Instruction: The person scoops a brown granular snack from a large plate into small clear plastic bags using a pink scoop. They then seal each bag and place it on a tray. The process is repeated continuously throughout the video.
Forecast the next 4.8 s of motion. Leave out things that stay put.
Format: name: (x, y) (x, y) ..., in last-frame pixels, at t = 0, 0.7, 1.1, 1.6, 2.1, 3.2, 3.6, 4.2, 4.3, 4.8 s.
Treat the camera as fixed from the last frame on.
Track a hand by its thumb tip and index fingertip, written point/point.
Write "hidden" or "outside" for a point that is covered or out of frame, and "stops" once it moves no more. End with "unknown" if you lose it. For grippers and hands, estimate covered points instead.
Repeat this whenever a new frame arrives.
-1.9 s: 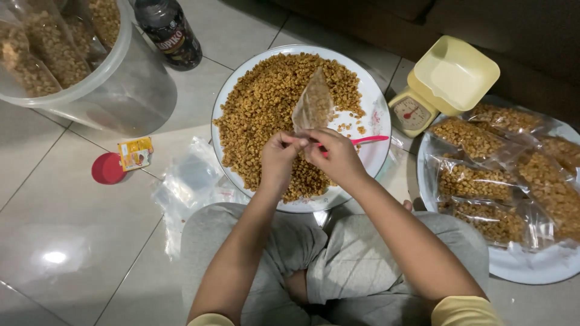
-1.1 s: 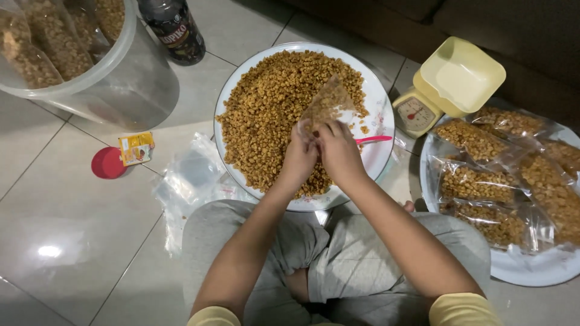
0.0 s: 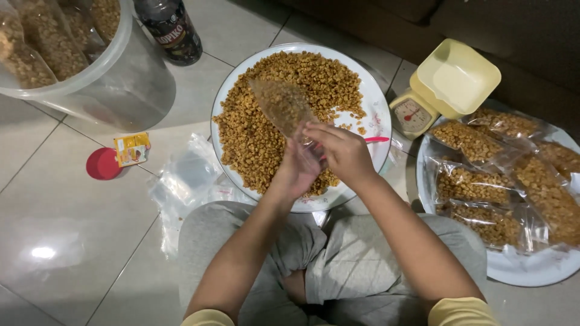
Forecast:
clear plastic snack bag: (286, 110) (265, 114) (266, 116) (307, 115) (282, 149) (249, 131) (255, 141) (257, 147) (258, 146) (272, 148)
pink plastic scoop: (370, 140) (370, 140) (370, 140) (370, 140) (370, 140) (344, 183) (326, 149) (322, 138) (323, 138) (317, 139)
left hand: (291, 133)/(308, 116) (287, 127)/(262, 103) (288, 142)/(262, 103) (318, 162)/(290, 100) (314, 174)/(304, 115) (265, 147)/(246, 108) (265, 162)/(258, 124) (277, 170)/(270, 133) (286, 171)/(276, 132) (306, 164)/(301, 120)
right hand: (318, 140)/(304, 137) (313, 140)/(316, 123) (309, 144)/(305, 129) (318, 144)/(327, 110) (307, 163)/(303, 141) (369, 176)/(364, 174) (330, 148)/(328, 147) (341, 134)/(339, 127) (337, 138)/(334, 132) (325, 144)/(324, 144)

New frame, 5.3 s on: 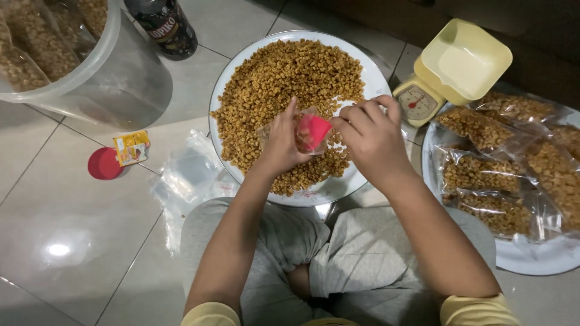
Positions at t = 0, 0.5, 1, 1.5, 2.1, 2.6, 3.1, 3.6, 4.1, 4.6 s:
clear plastic snack bag: (295, 134) (299, 131) (245, 120) (265, 129) (260, 135) (285, 126) (277, 113) (265, 112) (273, 121) (275, 124)
pink plastic scoop: (319, 129) (362, 102) (347, 167) (328, 127) (319, 117) (301, 130) (347, 94) (353, 138) (339, 104) (323, 92)
left hand: (312, 157)/(294, 100) (314, 153)/(297, 102) (243, 106)/(201, 86) (279, 150)/(261, 103) (289, 157)/(276, 109) (309, 151)/(299, 100) (293, 131)/(260, 83) (280, 134)/(244, 82) (283, 144)/(263, 91) (288, 146)/(268, 99)
right hand: (337, 120)/(334, 123) (409, 99)/(401, 89) (369, 146)/(363, 144) (349, 121)/(346, 118) (348, 108)/(344, 104) (309, 138)/(308, 139) (399, 92)/(392, 87) (378, 128)/(374, 125) (363, 103)/(361, 100) (361, 87)/(357, 83)

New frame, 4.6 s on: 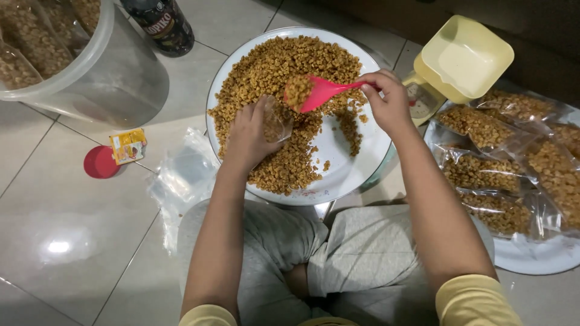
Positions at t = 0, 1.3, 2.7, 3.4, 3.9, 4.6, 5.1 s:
clear plastic snack bag: (273, 122) (272, 117) (289, 127) (271, 112) (301, 141) (483, 69) (479, 73)
pink plastic scoop: (322, 91) (376, 101) (310, 115) (329, 133) stops
left hand: (286, 145)/(266, 97) (280, 140)/(262, 86) (302, 150)/(287, 93) (294, 132)/(256, 82) (317, 165)/(308, 106) (307, 140)/(292, 98) (297, 134)/(274, 91)
right hand: (360, 85)/(356, 81) (400, 95)/(398, 94) (334, 120)/(336, 122) (362, 122)/(357, 119) (311, 145)/(312, 113) (519, 75)/(561, 60) outside

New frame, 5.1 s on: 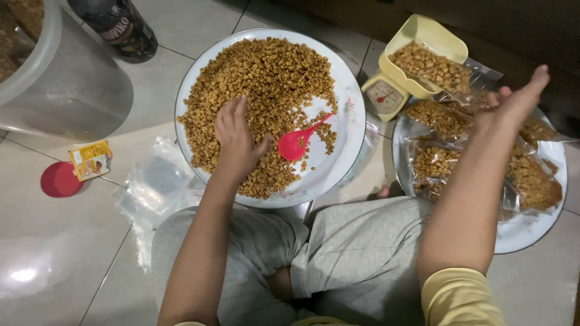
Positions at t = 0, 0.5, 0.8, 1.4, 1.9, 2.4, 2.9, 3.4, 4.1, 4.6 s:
clear plastic snack bag: (440, 70) (440, 70) (438, 67) (320, 100) (285, 146) (287, 143) (281, 128) (286, 130) (285, 146) (286, 145)
left hand: (271, 137)/(244, 96) (270, 137)/(244, 96) (271, 137)/(246, 96) (268, 131)/(256, 100) (282, 133)/(278, 116) (275, 120)/(265, 114) (258, 122)/(258, 105) (272, 130)/(273, 115) (277, 130)/(278, 126) (269, 128)/(274, 126)
right hand: (544, 71)/(533, 80) (520, 60)/(509, 80) (457, 74)/(495, 70) (338, 103)/(358, 64) (294, 119)/(291, 114) (286, 127)/(294, 122) (293, 125)/(286, 111) (293, 126)/(289, 109) (282, 134)/(282, 126) (295, 119)/(288, 117)

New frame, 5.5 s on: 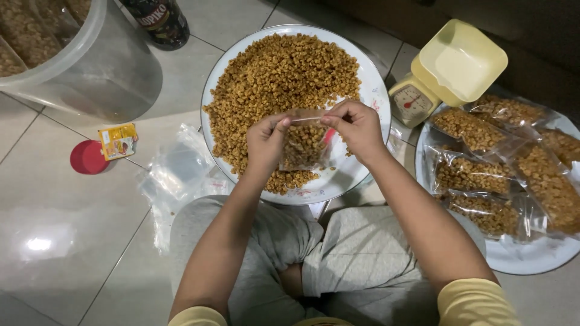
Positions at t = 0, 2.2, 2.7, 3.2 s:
clear plastic snack bag: (304, 142) hidden (535, 146) (541, 156)
clear plastic snack bag: hidden (181, 163) (172, 161) (270, 93)
left hand: (285, 119)/(292, 114) (161, 164)/(149, 164) (139, 154)/(145, 149) (244, 112)/(247, 106)

